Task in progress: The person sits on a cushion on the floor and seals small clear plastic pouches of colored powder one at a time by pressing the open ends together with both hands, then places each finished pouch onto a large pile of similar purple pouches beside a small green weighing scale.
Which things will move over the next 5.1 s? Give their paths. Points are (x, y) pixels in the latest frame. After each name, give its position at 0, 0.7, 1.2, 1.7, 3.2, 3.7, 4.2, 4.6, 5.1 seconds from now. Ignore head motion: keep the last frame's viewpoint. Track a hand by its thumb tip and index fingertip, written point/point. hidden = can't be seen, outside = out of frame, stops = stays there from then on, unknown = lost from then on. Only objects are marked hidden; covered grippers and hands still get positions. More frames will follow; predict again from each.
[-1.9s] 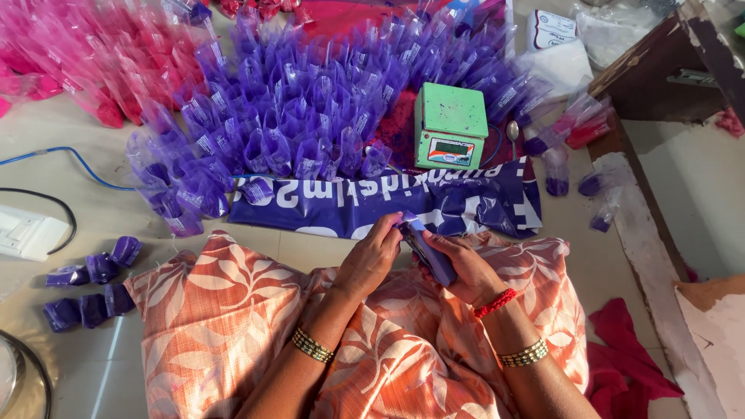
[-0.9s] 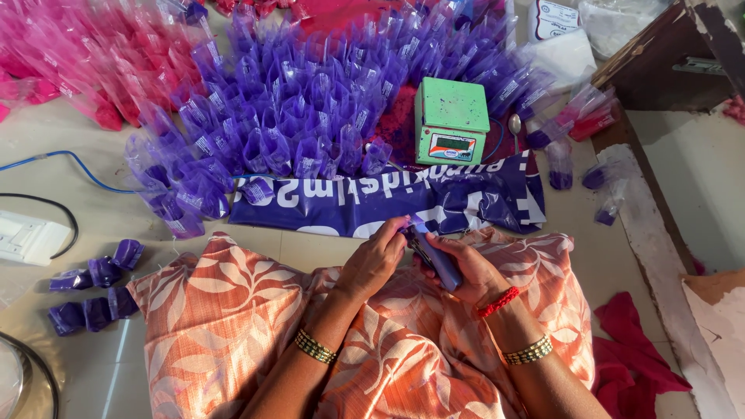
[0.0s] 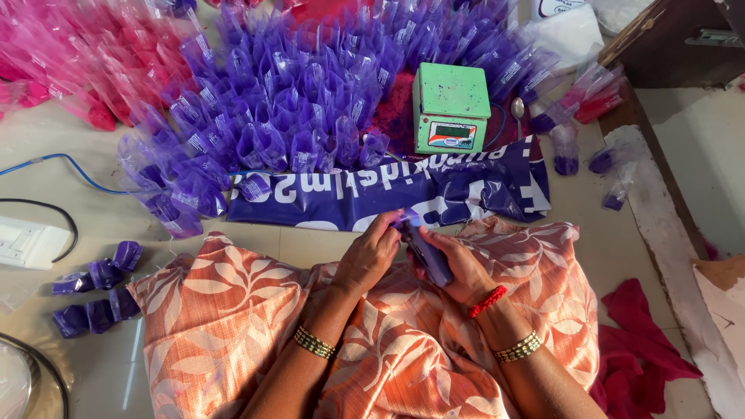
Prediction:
blue stapler: (430, 255) (429, 248) (428, 222) (433, 226) (435, 229) (432, 229) (429, 230) (426, 231) hidden
folded purple powder pouch: (406, 220) (375, 221) (324, 219) (77, 375) (111, 373) stops
clear pouch of purple powder: hidden hidden hidden hidden hidden (388, 208) (380, 209) (377, 198) (381, 206)
left hand: (398, 241)/(395, 238) (369, 221)/(363, 219) (322, 211)/(314, 209) (93, 360)/(81, 370) (388, 212)/(389, 212) (371, 199)/(375, 188) (364, 216)/(366, 212) (364, 212)/(369, 211) (368, 217)/(373, 221)
right hand: (426, 228)/(411, 242) (414, 238)/(419, 237) (434, 233)/(443, 212) (435, 239)/(441, 222) (429, 233)/(429, 219) (387, 202)/(397, 202) (389, 194)/(388, 187) (391, 191)/(390, 184) (390, 198)/(386, 193)

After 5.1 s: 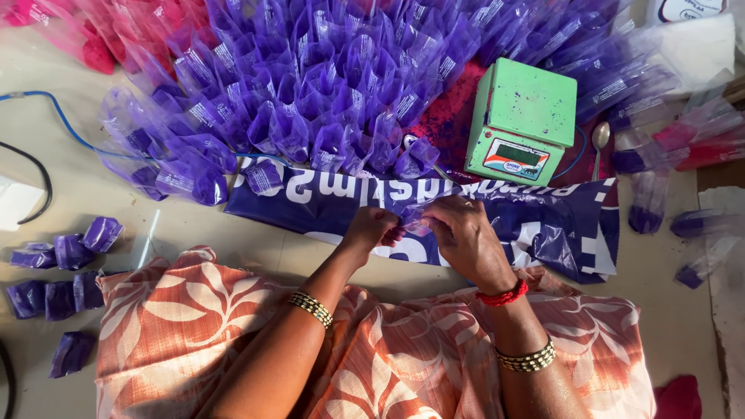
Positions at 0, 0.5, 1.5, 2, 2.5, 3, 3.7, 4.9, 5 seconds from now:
left hand: (397, 221)/(401, 227) (393, 214)/(394, 217) (393, 218)/(397, 215) (397, 222)/(400, 218) (412, 243)/(418, 208) (414, 242)/(413, 211) (414, 234)/(412, 216) (416, 226)/(419, 214) (415, 229)/(420, 217)
right hand: (430, 221)/(427, 214) (412, 237)/(402, 228) (422, 247)/(428, 229) (414, 228)/(425, 229) (421, 224)/(423, 218) (437, 242)/(440, 204) (421, 243)/(428, 207) (433, 226)/(433, 217) (433, 227)/(431, 222)

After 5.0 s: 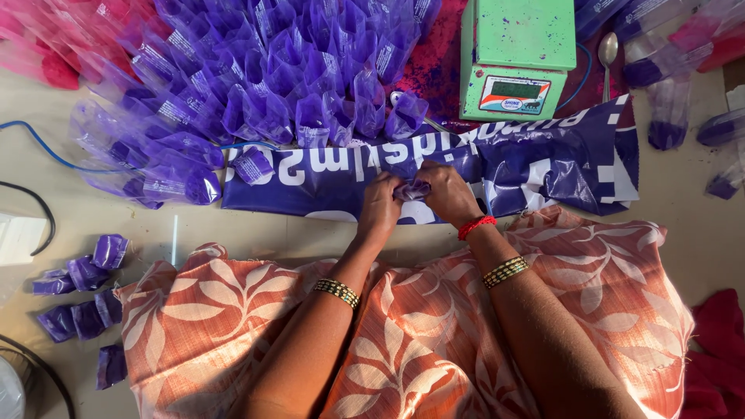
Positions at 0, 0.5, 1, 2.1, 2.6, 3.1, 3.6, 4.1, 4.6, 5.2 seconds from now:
left hand: (403, 193)/(405, 181) (396, 194)/(401, 182) (397, 187)/(398, 175) (392, 192)/(402, 182) (395, 189)/(404, 182) (395, 192)/(405, 183) (395, 192)/(404, 183) (395, 194)/(390, 170) (388, 202)/(388, 187) (391, 204)/(384, 187)
right hand: (420, 188)/(417, 183) (420, 192)/(417, 181) (419, 185)/(420, 170) (422, 189)/(418, 175) (419, 187)/(418, 175) (419, 189)/(420, 171) (426, 191)/(418, 174) (423, 194)/(421, 168) (394, 199)/(405, 186) (401, 188)/(406, 180)

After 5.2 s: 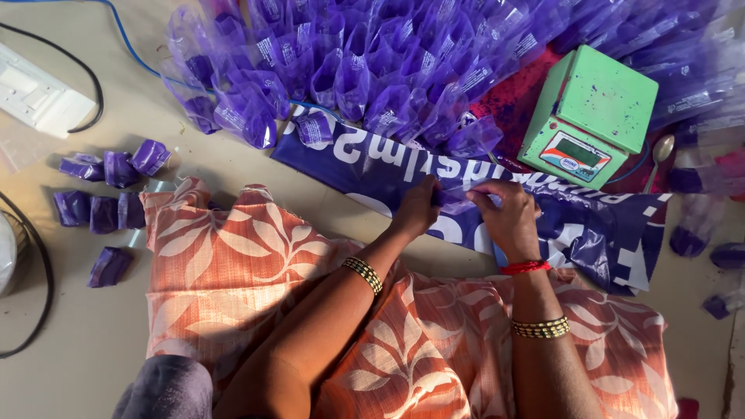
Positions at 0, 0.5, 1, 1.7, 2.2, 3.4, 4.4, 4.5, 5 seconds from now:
left hand: (437, 206)/(437, 187) (433, 202)/(439, 192) (435, 199)/(437, 192) (448, 204)/(448, 186) (457, 197)/(455, 187) (458, 196)/(456, 192) (457, 197)/(456, 192) (459, 197)/(458, 191) (466, 192)/(461, 185)
right hand: (466, 195)/(473, 189) (469, 195)/(474, 189) (461, 195)/(473, 191) (456, 205)/(463, 191) (466, 195)/(464, 191) (474, 186)/(477, 168) (472, 186)/(469, 177) stops

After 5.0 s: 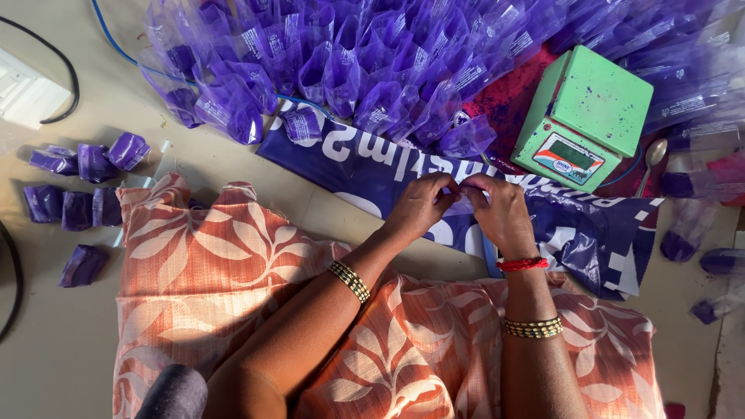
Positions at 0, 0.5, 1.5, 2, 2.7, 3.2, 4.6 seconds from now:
clear pouch of purple powder: (459, 201) (459, 198) (465, 201) (466, 198) (505, 249) outside outside
left hand: (460, 197)/(456, 189) (454, 192)/(456, 185) (462, 198)/(462, 191) (471, 197)/(469, 176) (492, 251)/(492, 239) outside outside
right hand: (468, 191)/(466, 182) (461, 197)/(463, 184) (476, 186)/(484, 178) (476, 186)/(481, 178) (565, 299)/(558, 272) outside outside

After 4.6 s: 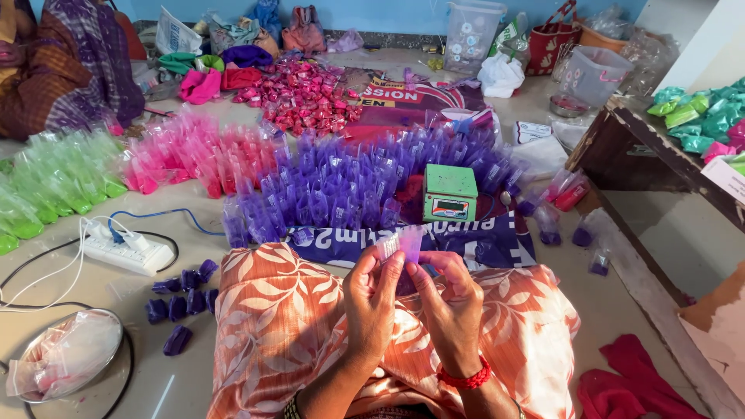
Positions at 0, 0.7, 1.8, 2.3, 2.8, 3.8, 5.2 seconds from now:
clear pouch of purple powder: (402, 258) (415, 265) (436, 249) (433, 228) (417, 203) (409, 212) (446, 222)
left hand: (399, 257)/(402, 252) (412, 261)/(413, 262) (431, 235)/(436, 228) (427, 216)/(430, 214) (406, 199)/(410, 190) (402, 213)/(406, 212) (436, 208)/(439, 207)
right hand: (413, 270)/(415, 254) (421, 276)/(424, 259) (451, 251)/(444, 237) (448, 223)/(449, 216) (428, 230)/(440, 214) (416, 208)/(418, 204) (457, 210)/(454, 208)

